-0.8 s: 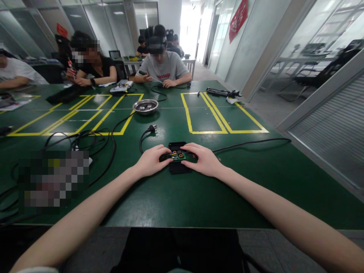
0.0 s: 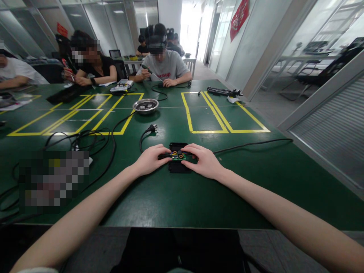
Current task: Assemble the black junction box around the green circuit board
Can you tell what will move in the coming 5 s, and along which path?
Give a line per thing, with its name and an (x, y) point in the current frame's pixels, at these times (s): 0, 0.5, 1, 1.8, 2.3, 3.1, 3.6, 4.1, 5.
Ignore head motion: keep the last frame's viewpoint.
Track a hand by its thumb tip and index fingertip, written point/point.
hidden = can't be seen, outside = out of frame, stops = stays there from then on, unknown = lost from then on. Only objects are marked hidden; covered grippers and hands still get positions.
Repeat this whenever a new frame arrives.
green circuit board with black power cable: (179, 156) (179, 155) (179, 155) (180, 164) (179, 166) (180, 167) (180, 166) (180, 166) (180, 163)
left hand: (170, 158)/(172, 155) (169, 157)/(171, 155) (165, 152)/(162, 157) (164, 157)/(155, 165) (164, 159)/(154, 165) (166, 161)/(159, 168) (169, 159)/(163, 167) (170, 156)/(165, 164) (168, 152)/(169, 153)
right hand: (183, 161)/(180, 153) (191, 153)/(192, 155) (197, 149)/(196, 155) (198, 155)/(205, 163) (195, 157)/(204, 165) (195, 162)/(196, 167) (193, 161)/(190, 165) (191, 159)/(189, 163) (190, 153)/(183, 147)

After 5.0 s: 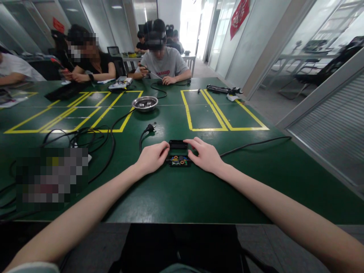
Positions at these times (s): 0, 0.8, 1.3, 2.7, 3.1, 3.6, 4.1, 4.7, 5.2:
black junction box lid: (179, 145) (180, 151) (179, 151) (179, 158) (180, 159) (181, 160) stops
left hand: (168, 149)/(169, 151) (174, 169)/(175, 157) (173, 169)/(168, 153) (174, 169)/(173, 158) (175, 168)/(173, 158) (176, 168)/(176, 158) (176, 165)/(179, 158) (178, 168)/(179, 161) (181, 170)/(179, 160)
right hand: (189, 151)/(183, 144) (187, 153)/(185, 149) (188, 153)/(187, 149) (192, 165)/(184, 159) (191, 167)/(183, 159) (190, 164)/(180, 157) (188, 163)/(178, 157) (181, 170)/(180, 160) (182, 169)/(181, 161)

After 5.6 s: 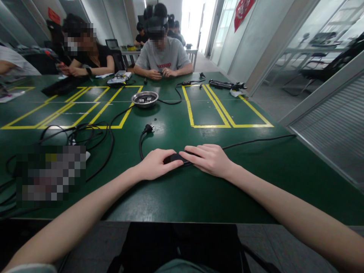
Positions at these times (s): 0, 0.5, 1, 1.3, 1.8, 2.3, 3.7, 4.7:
black junction box base: (179, 162) (182, 162) (180, 160) (181, 159) (181, 160) (215, 126) hidden (250, 128)
black junction box lid: (177, 157) (182, 158) (181, 156) (181, 155) (181, 156) (215, 121) hidden (257, 122)
left hand: (182, 161)/(176, 164) (181, 167)/(172, 160) (178, 163)/(176, 155) (177, 162)/(175, 155) (179, 162)/(176, 156) (174, 156)/(180, 144) (175, 161)/(180, 155) (175, 164)/(180, 158)
right hand: (190, 160)/(179, 154) (184, 165)/(181, 156) (184, 162)/(182, 155) (185, 160)/(183, 154) (185, 165)/(180, 154) (212, 130)/(210, 116) unknown

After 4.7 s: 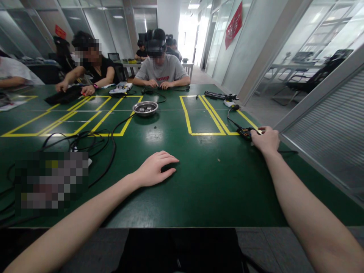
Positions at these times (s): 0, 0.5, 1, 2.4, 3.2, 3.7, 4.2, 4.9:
green circuit board with black power cable: (246, 132) (252, 130) hidden (180, 168) stops
black junction box base: (245, 136) (244, 135) hidden (185, 177) stops
black junction box lid: (250, 130) (253, 128) hidden (178, 152) stops
left hand: (175, 170)/(180, 164) (175, 170)/(179, 166) (175, 170)/(180, 167) (173, 169)/(171, 168) (172, 167)/(174, 164) stops

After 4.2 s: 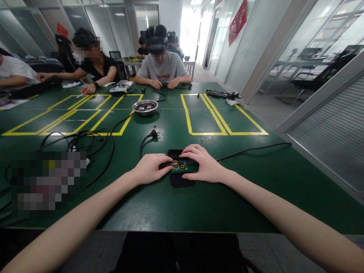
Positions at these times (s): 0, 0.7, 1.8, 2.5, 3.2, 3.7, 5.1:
green circuit board with black power cable: (179, 167) (180, 166) (183, 172) (182, 178) (181, 173) stops
left hand: (171, 167)/(173, 164) (172, 166)/(174, 164) (176, 178)/(175, 173) (175, 187)/(175, 173) (174, 182)/(175, 170) (174, 180)/(175, 169) (168, 163)/(171, 164)
right hand: (182, 178)/(177, 159) (182, 178)/(177, 159) (193, 171)/(193, 170) (193, 176)/(193, 177) (191, 172)/(191, 172) (191, 172)/(192, 171) (190, 165)/(198, 171)

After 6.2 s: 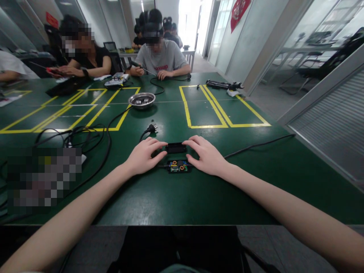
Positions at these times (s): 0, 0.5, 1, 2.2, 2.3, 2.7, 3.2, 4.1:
black junction box lid: (176, 148) (178, 153) (180, 157) (181, 160) (180, 161) stops
left hand: (165, 152)/(167, 147) (172, 176)/(172, 158) (172, 175)/(176, 154) (172, 175)/(175, 159) (172, 175)/(174, 160) (172, 176)/(173, 163) (173, 176)/(173, 164) (173, 170)/(173, 161)
right hand: (188, 154)/(183, 148) (187, 156)/(186, 156) (188, 159)/(181, 150) (185, 163)/(188, 163) (185, 165)/(188, 164) (187, 173)/(187, 166) (188, 176)/(189, 169) (190, 169)/(180, 161)

